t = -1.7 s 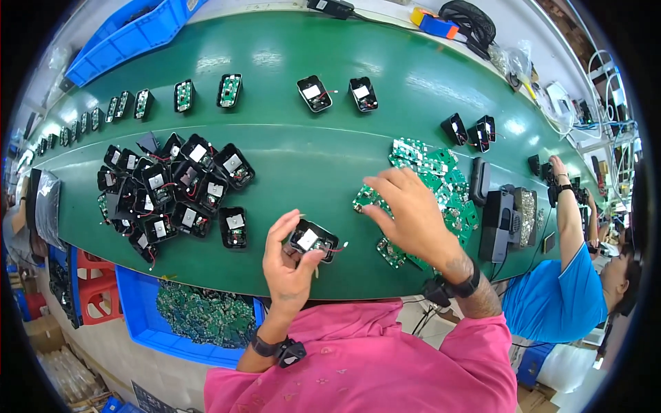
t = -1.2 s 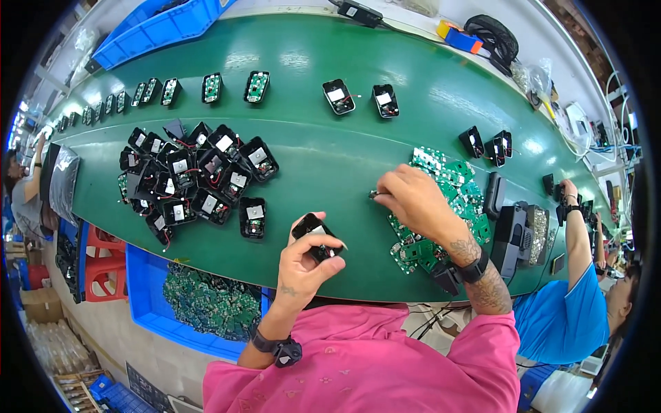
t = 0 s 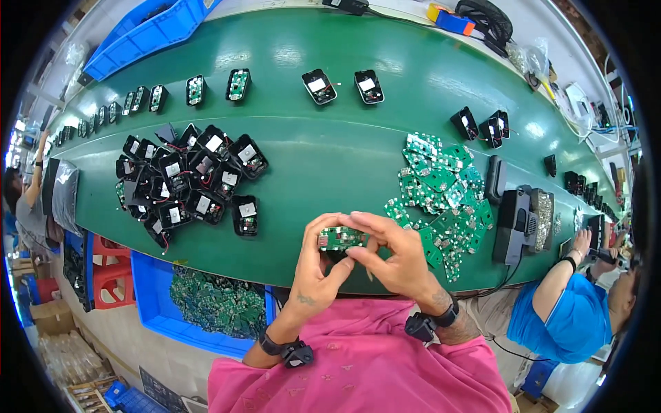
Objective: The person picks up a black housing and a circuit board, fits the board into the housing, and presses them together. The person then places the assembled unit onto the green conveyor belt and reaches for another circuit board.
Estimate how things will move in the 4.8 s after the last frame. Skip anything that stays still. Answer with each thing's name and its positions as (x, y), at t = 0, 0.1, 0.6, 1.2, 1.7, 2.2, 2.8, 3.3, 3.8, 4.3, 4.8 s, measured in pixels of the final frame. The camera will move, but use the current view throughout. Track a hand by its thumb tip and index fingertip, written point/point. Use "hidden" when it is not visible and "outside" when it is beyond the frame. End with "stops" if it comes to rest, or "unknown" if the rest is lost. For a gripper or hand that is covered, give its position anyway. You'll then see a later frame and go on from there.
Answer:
black plastic housing: (335, 233) (328, 231) (337, 229) (348, 229) (344, 226) (347, 225) (344, 217) (354, 222) (352, 220) (346, 224) (330, 225)
green circuit board: (341, 239) (341, 242) (347, 246) (345, 242) (348, 240) (354, 240) (349, 230) (351, 247) (353, 234) (345, 230) (330, 226)
left hand: (349, 260)/(337, 218) (346, 262)/(328, 212) (345, 250)/(339, 211) (350, 242)/(340, 205) (342, 242)/(336, 211) (342, 247)/(347, 217) (353, 244)/(344, 202) (350, 249)/(345, 207) (338, 238)/(333, 198) (338, 226)/(336, 205) (322, 220)/(321, 203)
right hand: (354, 255)/(356, 213) (356, 256)/(352, 217) (358, 258)/(345, 229) (357, 243)/(358, 237) (360, 250)/(364, 249) (357, 251)/(364, 253) (360, 231)/(367, 227) (360, 240)/(365, 249) (359, 234)/(367, 244) (359, 228)/(365, 221) (337, 223)/(330, 196)

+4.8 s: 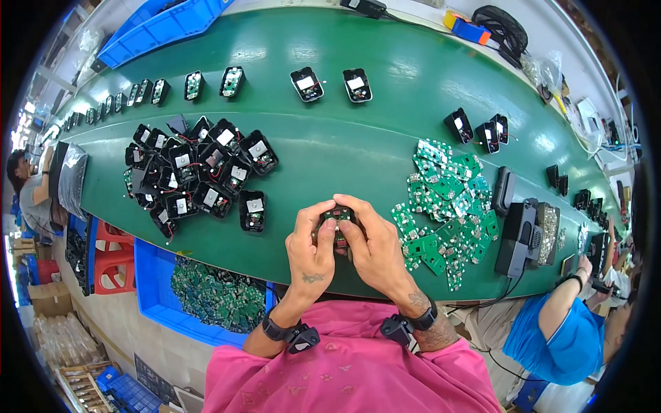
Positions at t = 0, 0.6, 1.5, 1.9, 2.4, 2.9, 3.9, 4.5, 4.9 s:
black plastic housing: (338, 225) (305, 205) (386, 88) stops
green circuit board: (338, 226) (305, 203) (386, 87) stops
black plastic housing: (357, 86) (357, 86) (340, 117) (326, 223) (339, 235) (356, 241) (366, 243) (355, 239) (363, 242)
green circuit board: hidden hidden hidden hidden (426, 243) (375, 262) (363, 261) (369, 254) (370, 261)
left hand: (330, 220)/(330, 203) (310, 206)/(303, 183) (336, 224)/(299, 185) (336, 251)/(314, 197) (350, 245)/(362, 231) (364, 259)/(380, 245) (372, 264)/(370, 222) (359, 263)/(355, 227) (361, 267)/(377, 238)
right hand: (344, 224)/(340, 197) (325, 201)/(318, 180) (356, 137)/(328, 95) (409, 263)/(391, 219) (441, 254)/(434, 241) (391, 255)/(379, 249) (369, 261)/(368, 252) (376, 266)/(381, 265) (378, 273)/(384, 271)

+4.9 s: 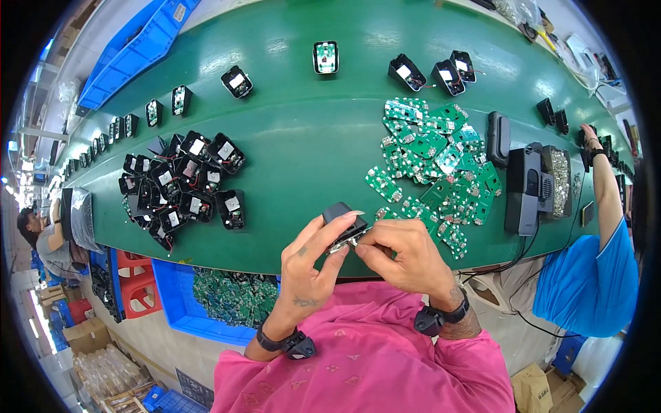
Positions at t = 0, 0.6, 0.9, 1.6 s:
left hand: (343, 247)/(349, 214) (346, 249)/(343, 211) (340, 247)/(344, 212) (342, 244)/(328, 203)
right hand: (361, 251)/(367, 248) (363, 248)/(369, 249) (360, 248)/(367, 250) (350, 236)/(353, 230)

